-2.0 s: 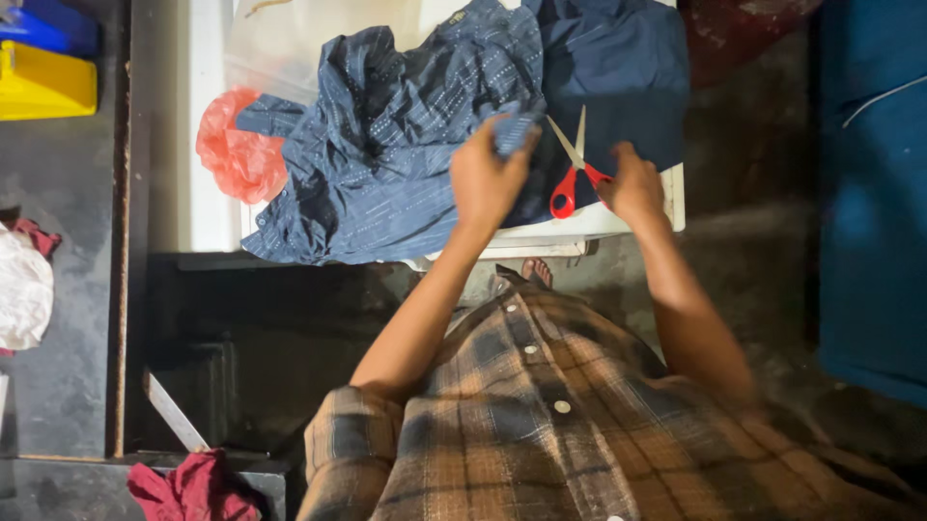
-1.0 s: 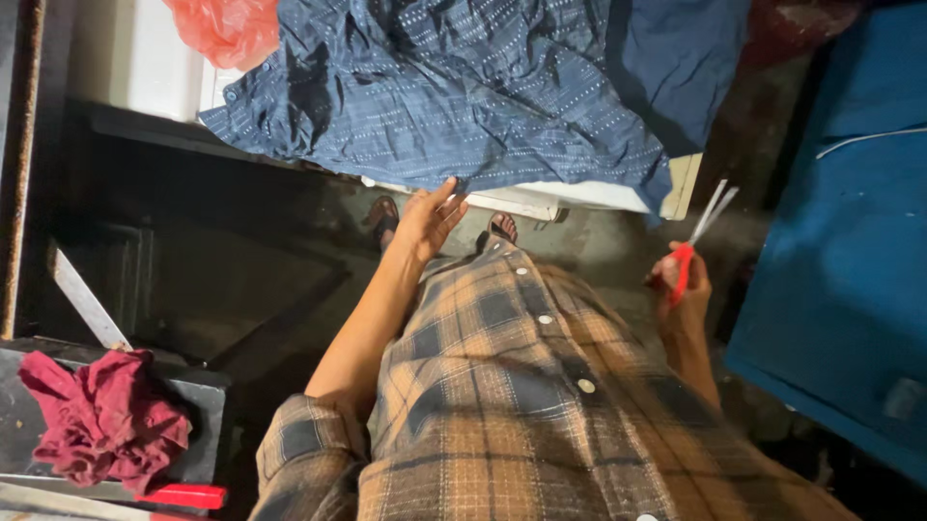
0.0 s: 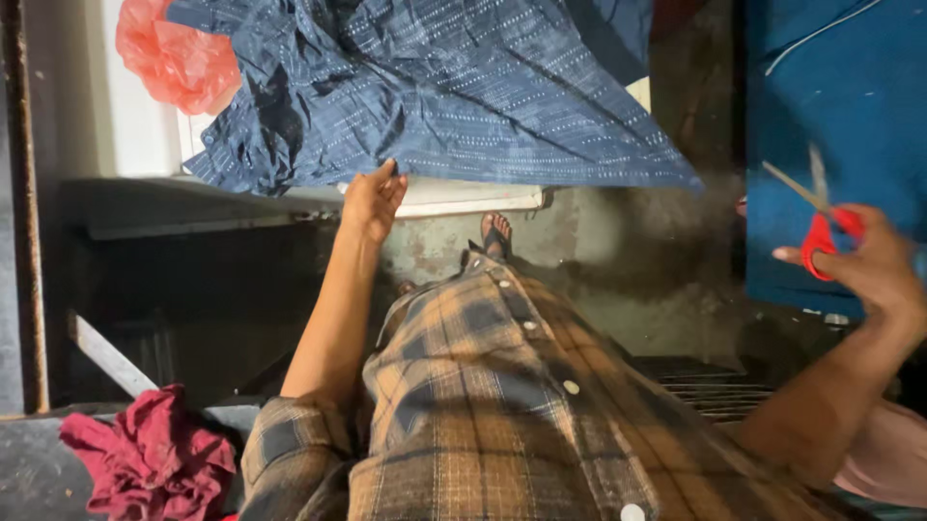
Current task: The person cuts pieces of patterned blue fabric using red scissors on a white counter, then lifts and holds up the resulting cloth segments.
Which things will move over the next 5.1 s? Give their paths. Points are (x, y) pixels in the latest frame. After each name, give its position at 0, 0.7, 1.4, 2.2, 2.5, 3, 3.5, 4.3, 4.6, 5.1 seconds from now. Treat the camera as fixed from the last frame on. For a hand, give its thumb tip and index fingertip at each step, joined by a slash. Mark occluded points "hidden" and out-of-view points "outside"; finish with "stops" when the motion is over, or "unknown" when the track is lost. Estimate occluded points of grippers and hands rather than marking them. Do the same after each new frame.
red-handled scissors: (826, 217) outside (444, 228) (432, 203) (429, 198) (428, 199) (431, 213) (630, 52) (619, 57) (659, 94)
patterned blue fabric: (427, 94) (421, 103) (394, 87) (406, 91) (408, 95) (403, 96) (406, 93) (399, 82) (417, 71) (450, 61)
left hand: (391, 168)/(388, 171) (354, 161)/(347, 157) (390, 138)/(383, 148) (402, 177)/(386, 176) (412, 184)/(397, 181) (412, 187)/(396, 187) (409, 204)/(393, 202) (334, 148)/(312, 143) (302, 96)/(283, 91) (333, 94)/(289, 64)
right hand: (794, 261)/(846, 214) (912, 225)/outside (449, 227)/(437, 254) (430, 208)/(425, 231) (426, 202)/(423, 223) (422, 213)/(422, 225) (423, 238)/(428, 240) (601, 83)/(629, 59) (560, 98)/(582, 66) (407, 167)/(397, 150)

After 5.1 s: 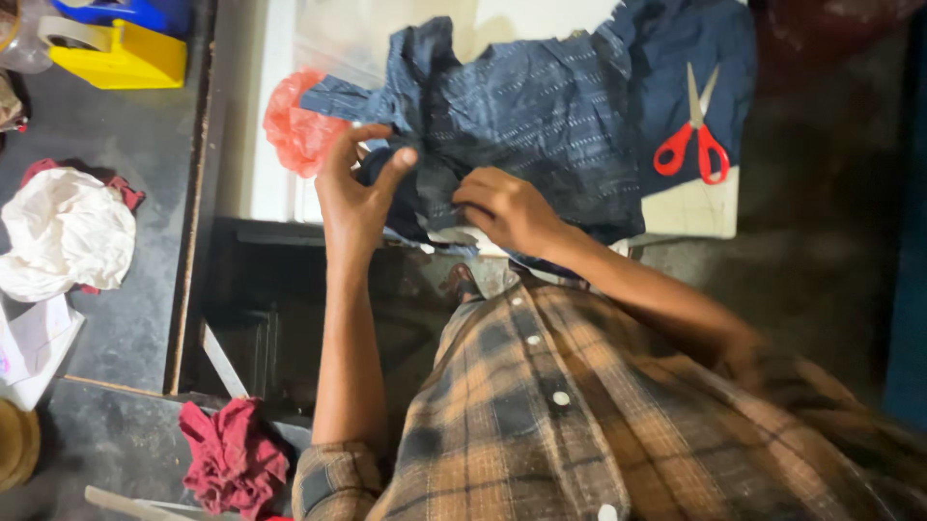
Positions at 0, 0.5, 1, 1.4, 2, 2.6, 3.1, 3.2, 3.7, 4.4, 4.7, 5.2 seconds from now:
red-handled scissors: (695, 130) (695, 130) (695, 130) (695, 130) (695, 130) (695, 130) (695, 130) (695, 130) (695, 130) (710, 126) (710, 132) (713, 165)
patterned blue fabric: (500, 130) (480, 140) (457, 157) (426, 159) (427, 140) (426, 119) (411, 62) (461, 117) (509, 140) (501, 127) (507, 131) (495, 141)
left hand: (410, 155)/(383, 136) (401, 176)/(399, 178) (420, 190)/(414, 199) (296, 166)/(291, 170) (122, 193)/(123, 193) (107, 179)/(110, 176) (198, 155)/(194, 158) (293, 197)/(286, 199) (420, 229)/(408, 223) (414, 168)/(360, 132) (434, 164)/(404, 151) (392, 193)/(368, 176)
right hand: (465, 213)/(458, 199) (478, 189)/(484, 176) (497, 158)/(496, 157) (560, 93)/(571, 89) outside outside outside (796, 16)/(801, 28) (752, 138)/(755, 134) (714, 160)/(732, 140) (698, 159)/(731, 137) (688, 185)/(745, 167)

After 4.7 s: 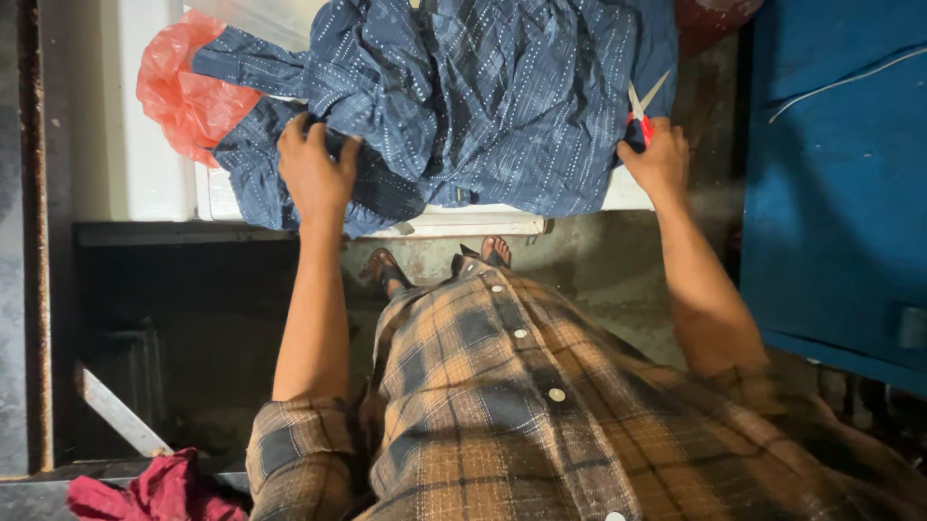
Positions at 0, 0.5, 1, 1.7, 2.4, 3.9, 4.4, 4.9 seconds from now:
red-handled scissors: (640, 120) (642, 153) (666, 193) (459, 247) (440, 228) (626, 156) (619, 163) (619, 163)
patterned blue fabric: (442, 109) (433, 121) (403, 135) (390, 141) (386, 140) (410, 118) (477, 102) (456, 116)
left hand: (361, 142)/(324, 126) (314, 177)/(284, 158) (410, 206)/(391, 198) (422, 217)/(417, 215) (417, 223)/(413, 222) (362, 155)/(352, 152) (413, 161)/(392, 135) (404, 82)/(379, 67)
right hand: (623, 144)/(652, 123) (614, 169)/(662, 153) (668, 206)/(668, 187) (463, 260)/(454, 254) (434, 245)/(432, 227) (615, 177)/(630, 166) (542, 164)/(565, 144) (442, 147)/(469, 114)

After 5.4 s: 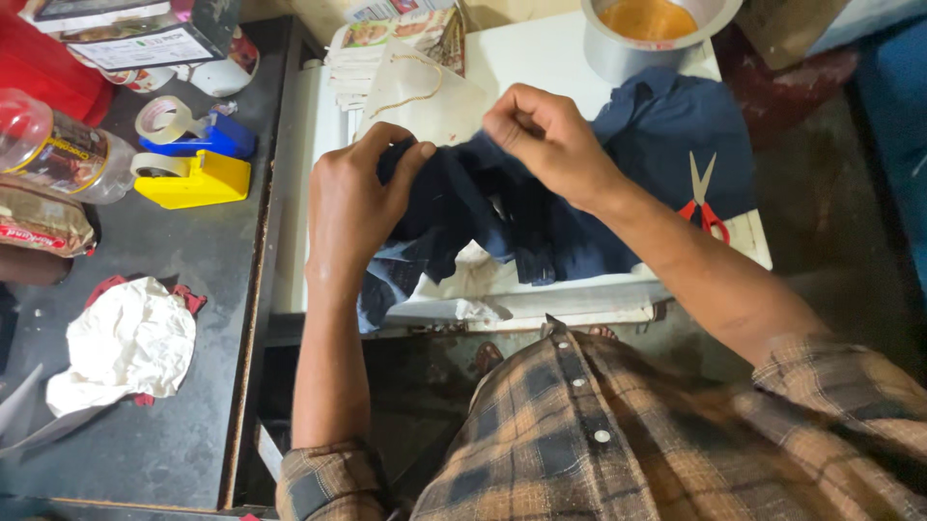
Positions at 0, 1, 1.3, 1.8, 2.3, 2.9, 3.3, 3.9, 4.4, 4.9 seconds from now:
red-handled scissors: (700, 205) (700, 205) (700, 205) (700, 205) (700, 205) (682, 240) (699, 250) (555, 254) (532, 237) (566, 208)
patterned blue fabric: (456, 195) (461, 127) (456, 113) (453, 100) (495, 174) (493, 195) (495, 193) (482, 211) (466, 211) (379, 224)
left hand: (429, 146)/(402, 143) (168, 203)/(144, 210) (145, 214)/(125, 225) (121, 213)/(109, 220) (413, 272)/(394, 267) (492, 220)/(471, 212) (475, 228)/(466, 220) (504, 243)/(496, 240) (499, 255)/(493, 251) (426, 216)/(421, 220)
right hand: (488, 126)/(493, 136) outside outside outside (668, 187)/(668, 185) (670, 256)/(698, 244) (675, 265)/(717, 256) (554, 261)/(549, 273) (527, 244)/(534, 253) (548, 231)/(571, 213)

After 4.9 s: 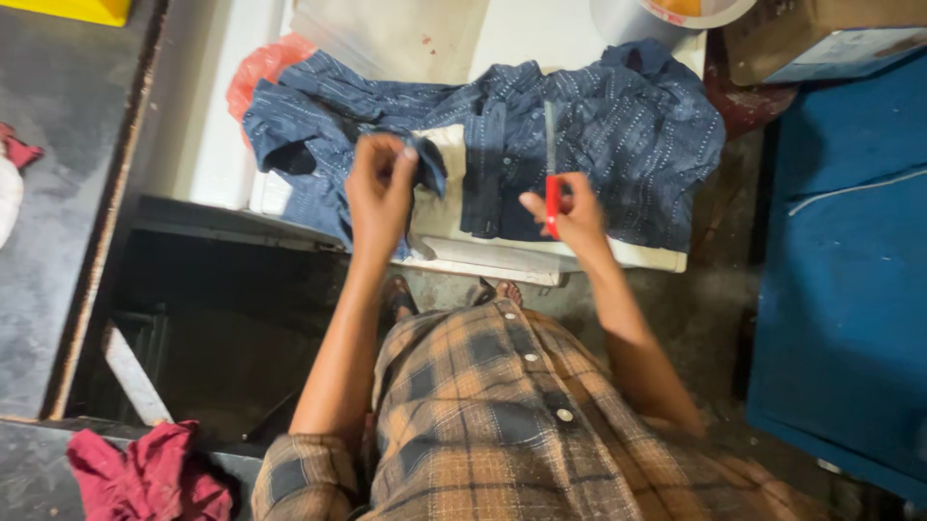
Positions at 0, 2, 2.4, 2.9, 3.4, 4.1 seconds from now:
red-handled scissors: (552, 184) (596, 238) (596, 238) (596, 238) (590, 218) (607, 253)
patterned blue fabric: (355, 145) outside (471, 78) (475, 158) (466, 160) (464, 154)
left hand: (411, 151)/(402, 153) outside outside (424, 211)/(373, 209) (375, 208)/(363, 213) (501, 213)/(484, 192)

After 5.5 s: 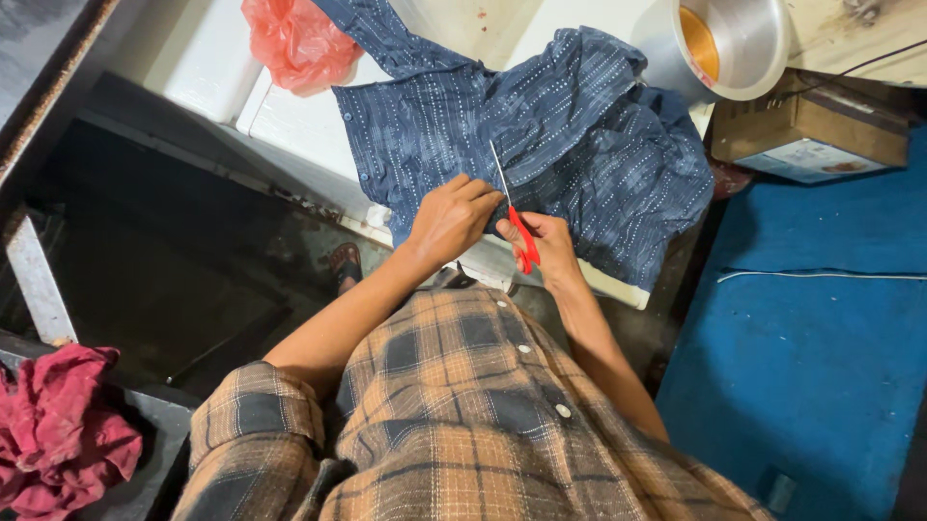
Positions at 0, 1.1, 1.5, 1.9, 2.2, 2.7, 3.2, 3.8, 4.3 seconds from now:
red-handled scissors: (513, 214) (516, 185) (513, 168) (518, 163) (525, 158) (521, 166) (511, 171) (514, 187) (533, 192)
patterned blue fabric: (471, 137) (492, 140) (495, 135) (501, 127) (499, 129) (508, 136) (513, 134) (526, 139) (536, 148)
left hand: (489, 213)/(499, 199) (494, 253)/(515, 242) (494, 261)/(511, 254) (487, 228)/(488, 199) (503, 112)/(493, 105) (502, 137)/(482, 138) (497, 160)/(493, 158) (494, 199)/(485, 194) (488, 231)/(480, 209)
right hand: (502, 223)/(507, 239) (505, 188)/(516, 215) (505, 174)/(516, 201) (513, 169)/(505, 190) (521, 177)/(506, 177) (511, 189)/(504, 185) (509, 193)/(498, 196) (510, 211)/(497, 212) (520, 219)/(509, 217)

